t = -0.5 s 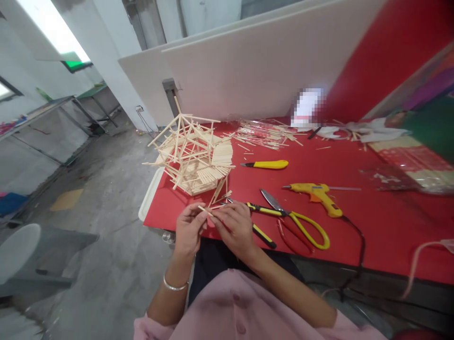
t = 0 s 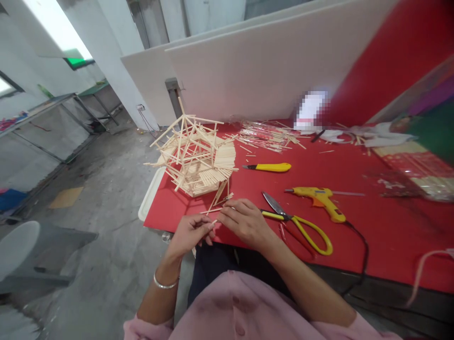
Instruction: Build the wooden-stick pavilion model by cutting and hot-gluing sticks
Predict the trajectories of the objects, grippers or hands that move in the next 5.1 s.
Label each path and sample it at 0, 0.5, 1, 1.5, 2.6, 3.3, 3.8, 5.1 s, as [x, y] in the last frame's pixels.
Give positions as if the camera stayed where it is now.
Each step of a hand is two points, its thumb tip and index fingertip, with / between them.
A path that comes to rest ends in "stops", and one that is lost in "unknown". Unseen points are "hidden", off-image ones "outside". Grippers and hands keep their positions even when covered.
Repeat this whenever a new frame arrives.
yellow hot glue gun: [320, 196] [320, 196] [326, 193] hidden [233, 170] [222, 169] [221, 169] [227, 176]
short wooden stick: [212, 224] [201, 203] [194, 194] [196, 189] stops
left hand: [217, 224]/[214, 228] [206, 207]/[202, 205] [204, 192]/[206, 197] [203, 184]/[203, 191] [204, 182]/[208, 190] [200, 187]/[205, 195] stops
right hand: [223, 217]/[218, 217] [275, 200]/[275, 199] [324, 204]/[331, 204] unknown

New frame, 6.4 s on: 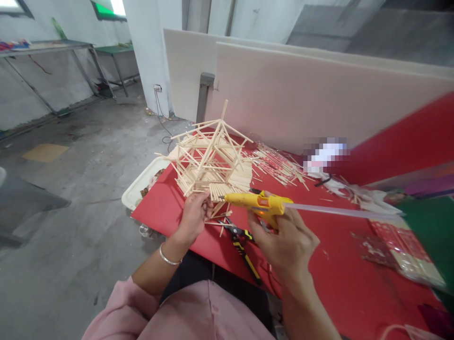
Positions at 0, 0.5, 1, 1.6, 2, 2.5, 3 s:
right hand: [254, 209]/[265, 208] [256, 212]/[268, 221] stops

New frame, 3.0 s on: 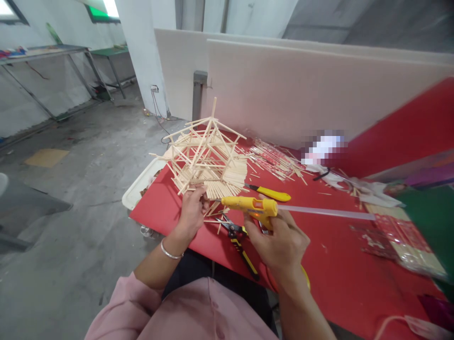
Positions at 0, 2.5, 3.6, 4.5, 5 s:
yellow hot glue gun: [255, 206] [309, 230] stops
left hand: [207, 186]/[204, 192] [215, 226]/[215, 233] [194, 199]/[195, 190] [212, 218]/[214, 222] [201, 213]/[201, 220]
right hand: [249, 213]/[260, 218] [329, 236]/[324, 233] [215, 205]/[216, 187] [252, 236]/[244, 229] [256, 242]/[248, 232]

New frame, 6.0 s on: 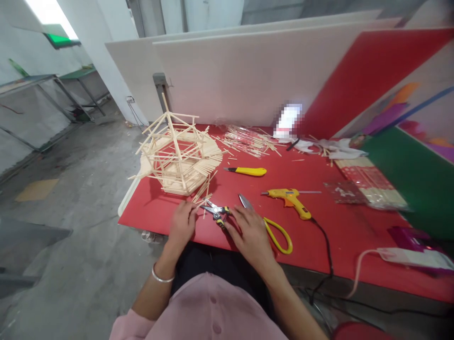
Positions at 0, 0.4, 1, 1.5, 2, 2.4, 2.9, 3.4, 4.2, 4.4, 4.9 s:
long wooden stick: [200, 205] [205, 196] [207, 185] [208, 182] [206, 177] [205, 178] [206, 177] [206, 177] [203, 177] [204, 177] [210, 187]
left hand: [196, 208]/[199, 210] [208, 205]/[208, 206] [206, 180]/[204, 184] [205, 177]/[204, 183] [205, 174]/[204, 181] [203, 173]/[203, 181] [203, 173]/[203, 182] [202, 172]/[203, 182] [201, 174]/[203, 181] [203, 175]/[203, 182] [217, 195]/[218, 196]
right hand: [227, 223]/[228, 210] [210, 211]/[207, 198] [220, 201]/[217, 193] [221, 196]/[218, 191] [215, 187]/[212, 180] [213, 186]/[211, 181] [213, 185]/[211, 181] [211, 182]/[210, 179] [210, 182]/[209, 180] [210, 182]/[209, 180] [220, 196]/[217, 198]

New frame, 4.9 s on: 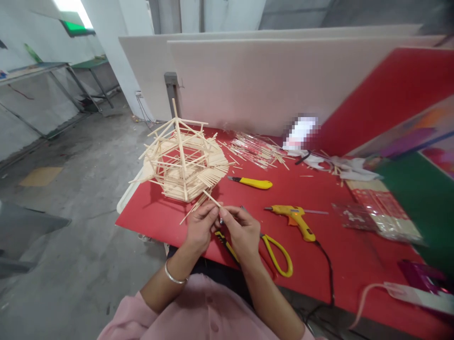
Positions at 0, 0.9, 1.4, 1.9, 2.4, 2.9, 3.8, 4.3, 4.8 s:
black and yellow snips: [223, 237] [223, 237] [223, 237] [223, 237] [221, 239] [255, 270] [225, 260] [225, 260] [229, 259]
long wooden stick: [213, 200] [232, 240] [229, 238] [217, 222] [201, 217] [206, 214] [215, 225] [218, 229] [212, 220]
left hand: [219, 210]/[220, 209] [232, 234]/[229, 232] [233, 236]/[230, 234] [217, 226]/[216, 226] [201, 224]/[200, 225] [203, 221]/[203, 221] [206, 233]/[211, 236] [207, 235]/[211, 247] [205, 228]/[211, 231]
right hand: [222, 211]/[218, 212] [237, 225]/[229, 215] [234, 221]/[225, 220] [255, 241]/[255, 230] [228, 250]/[230, 226] [276, 270]/[231, 240] [233, 274]/[224, 231] [233, 279]/[224, 236] [234, 281]/[224, 236]

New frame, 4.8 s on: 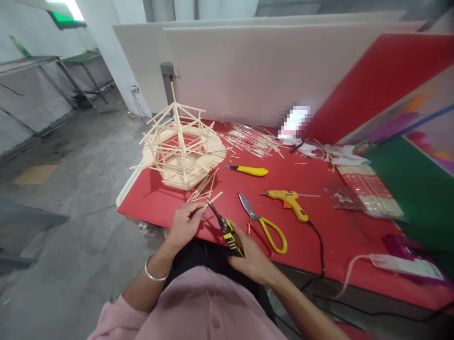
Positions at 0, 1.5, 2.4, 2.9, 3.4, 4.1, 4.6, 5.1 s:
black and yellow snips: [228, 233] [236, 235] [227, 203] stops
scissors with yellow and red handles: [261, 224] [261, 224] [257, 220] [256, 235] [243, 230] [242, 229] [249, 224] [237, 226]
long wooden stick: [211, 202] [195, 191] [208, 207] [213, 202] [212, 208] [211, 212] [210, 206] [210, 208]
left hand: [205, 209]/[210, 212] [201, 194]/[200, 190] [212, 209]/[216, 208] [215, 212]/[215, 208] [221, 216]/[219, 221] [216, 217]/[215, 220] [213, 213]/[212, 211] [213, 215]/[214, 216]
right hand: [233, 258]/[222, 219] [246, 255]/[220, 237] [263, 239]/[261, 221] [245, 244]/[255, 220] [234, 233]/[239, 213] [231, 233]/[235, 212] [242, 227]/[247, 208] [228, 232]/[233, 212]

